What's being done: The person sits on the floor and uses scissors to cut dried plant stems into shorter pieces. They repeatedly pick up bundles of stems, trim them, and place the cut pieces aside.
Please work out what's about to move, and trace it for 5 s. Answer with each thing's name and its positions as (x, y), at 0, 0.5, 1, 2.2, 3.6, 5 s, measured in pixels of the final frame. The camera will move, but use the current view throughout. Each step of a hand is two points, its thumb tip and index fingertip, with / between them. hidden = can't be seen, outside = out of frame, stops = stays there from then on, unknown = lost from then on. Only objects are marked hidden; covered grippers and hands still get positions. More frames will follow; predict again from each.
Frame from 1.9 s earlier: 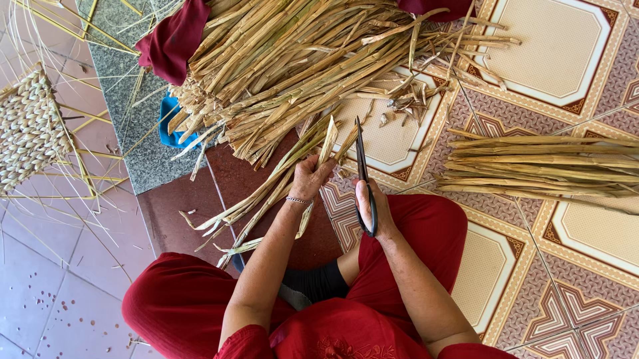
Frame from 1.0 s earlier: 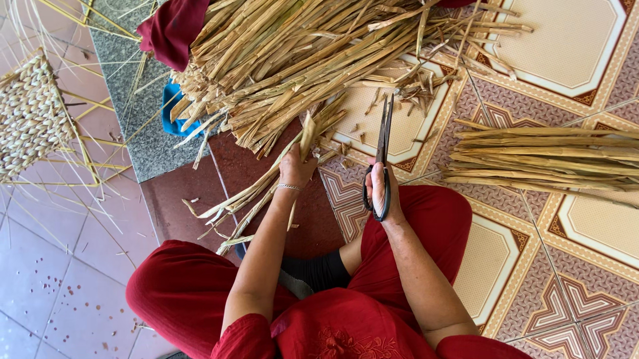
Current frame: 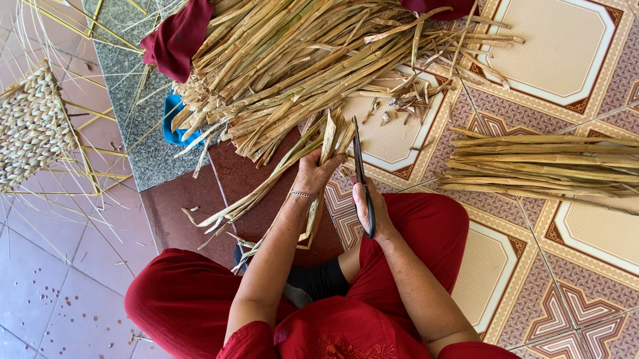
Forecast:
black-handled scissors: (361, 179) (364, 178) (377, 171) (362, 177) (363, 172) (368, 168)
small bunch of dried stems: (304, 177) (309, 178) (296, 167) (312, 182) (317, 183) (304, 164)
left hand: (341, 157)/(340, 158) (345, 162)/(344, 162) (318, 146)/(310, 148) (336, 153)/(335, 157) (342, 157)/(342, 156) (325, 134)/(315, 131)
right hand: (358, 184)/(354, 179) (361, 181)/(353, 188) (377, 172)/(363, 172) (360, 181)/(356, 181) (363, 176)/(351, 175) (366, 169)/(357, 175)

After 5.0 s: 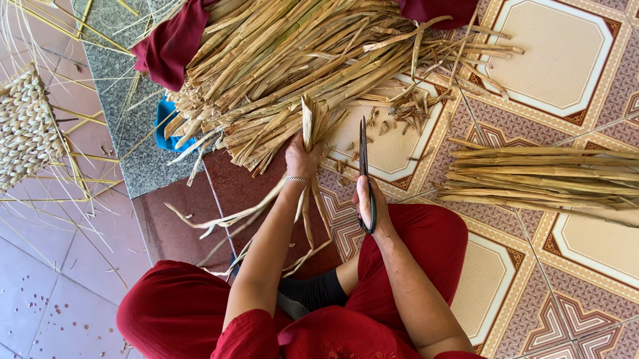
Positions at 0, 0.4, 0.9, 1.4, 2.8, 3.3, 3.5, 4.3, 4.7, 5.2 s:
black-handled scissors: (364, 177) (364, 177) (361, 179) (371, 173) (361, 179) (372, 173) (363, 176) (357, 180) (358, 181) (351, 170)
small bunch of dried stems: (301, 172) (310, 189) (313, 191) (295, 182) (310, 193) (283, 188) (282, 188) (305, 198) (306, 198) (295, 188)
left hand: (321, 141)/(311, 138) (333, 169)/(333, 162) (337, 166)/(338, 166) (316, 153)/(307, 152) (332, 173)/(332, 173) (299, 168)/(295, 166) (295, 162)/(288, 167) (323, 182)/(326, 178) (324, 183)/(325, 178) (311, 166)/(313, 165)
right hand: (362, 179)/(353, 183) (364, 186)/(355, 180) (362, 187)/(355, 188) (369, 177)/(357, 181) (361, 187)/(353, 185) (370, 180)/(356, 181) (361, 180)/(349, 184) (357, 190)/(350, 185) (354, 191)/(355, 188) (340, 188)/(359, 176)

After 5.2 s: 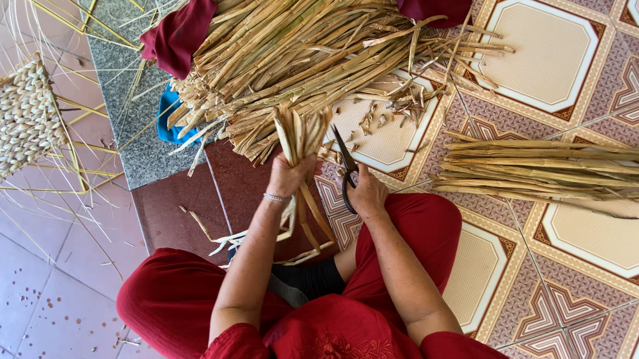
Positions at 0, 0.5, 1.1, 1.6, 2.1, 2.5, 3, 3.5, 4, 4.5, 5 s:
black-handled scissors: (348, 165) (346, 155) (349, 159) (349, 159) (349, 159) (349, 159) (349, 159) (349, 159) (348, 154) (352, 157) (372, 125)
small bunch of dried stems: (296, 177) (264, 139) (435, 114) (617, 64) (602, 168) hidden hidden hidden hidden hidden hidden
long bundle of dried stems: (544, 170) (544, 170) (544, 170) (544, 170) (544, 170) (589, 157) (518, 106) (345, 181) (349, 197) (347, 205) (342, 196)
left hand: (311, 156)/(314, 155) (286, 124)/(287, 124) (311, 149)/(281, 90) (322, 165)/(316, 140) (345, 175)/(339, 154) (344, 179)/(340, 162) (336, 205)/(335, 190) (315, 213)/(296, 175) (314, 224)/(314, 185) (316, 220)/(321, 201) (312, 218)/(313, 191)
right hand: (339, 180)/(358, 169) (337, 171)/(352, 154) (436, 99)/(447, 76) outside (529, 203)/(552, 134) (531, 177)/(537, 148) (483, 120)/(495, 103) (309, 210)/(307, 185) (344, 163)/(349, 158) (363, 180)/(360, 163) (358, 144)/(369, 138)

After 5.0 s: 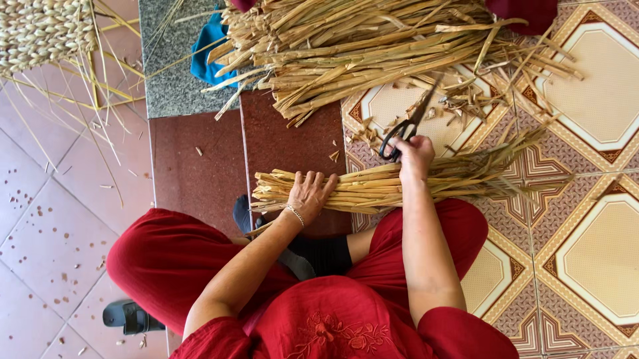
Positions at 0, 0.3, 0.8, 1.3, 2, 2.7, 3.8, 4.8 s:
black-handled scissors: (412, 123) (456, 111) (448, 126) (443, 122) (438, 129) (371, 91) (307, 135) (404, 157)
long bundle of dried stems: (369, 187) (365, 167) (374, 166) stops
thick handful of dried stems: hidden hidden (345, 78) (344, 89) (335, 94) (306, 114) (265, 121) (342, 143)
left hand: (323, 198)/(333, 172) (311, 187)/(322, 152) (330, 103)/(321, 70) (324, 98)/(327, 86) (317, 108)/(318, 90) (300, 119)/(316, 97) (257, 98)/(269, 94) (369, 144)/(369, 136)
right hand: (396, 138)/(410, 136) (441, 128)/(451, 118) (449, 117)/(435, 109) (443, 113)/(433, 107) (427, 126)/(431, 114) (351, 109)/(372, 70) (288, 163)/(302, 132) (406, 191)/(391, 147)

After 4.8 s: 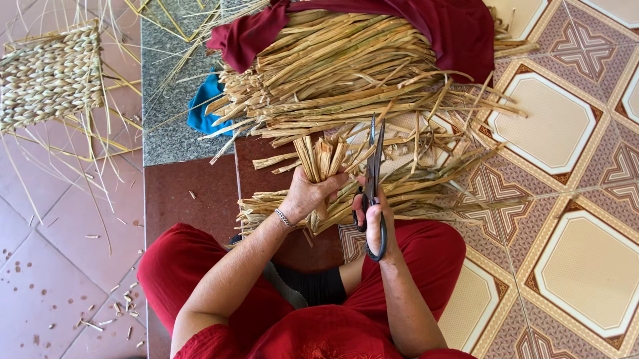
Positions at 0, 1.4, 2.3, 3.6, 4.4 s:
black-handled scissors: (372, 189) (369, 201) stops
thick handful of dried stems: (319, 179) (332, 181) stops
left hand: (343, 178)/(342, 172) (354, 181)/(355, 178) (349, 167)/(352, 166) (355, 171)/(354, 169) (344, 164)/(352, 161)
right hand: (378, 210)/(361, 179) (366, 221)/(363, 192) (371, 222)/(363, 193) (374, 222)/(367, 192) (368, 224)/(359, 202)

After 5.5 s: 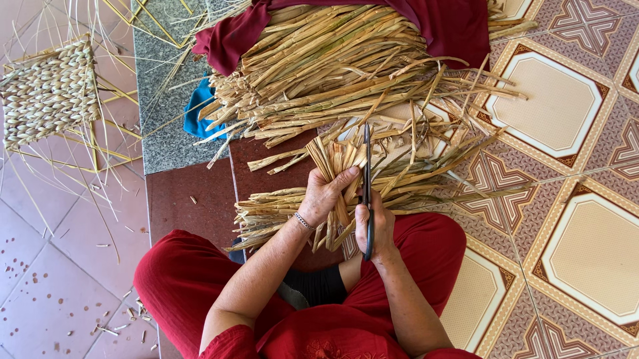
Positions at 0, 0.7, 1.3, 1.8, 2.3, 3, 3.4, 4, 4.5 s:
left hand: (353, 172)/(357, 170) (353, 169)/(357, 171) (347, 167)/(353, 165) (344, 163)/(350, 162) (341, 164)/(347, 163) (342, 168)/(347, 168) (341, 165)/(346, 166) (339, 166)/(345, 166) (333, 167)/(343, 170)
right hand: (362, 206)/(362, 192) (364, 209)/(360, 193) (367, 219)/(358, 190) (365, 221)/(358, 193) (360, 216)/(361, 190) (360, 211)/(356, 192) (365, 214)/(354, 187) (372, 207)/(360, 193) (358, 219)/(356, 192)

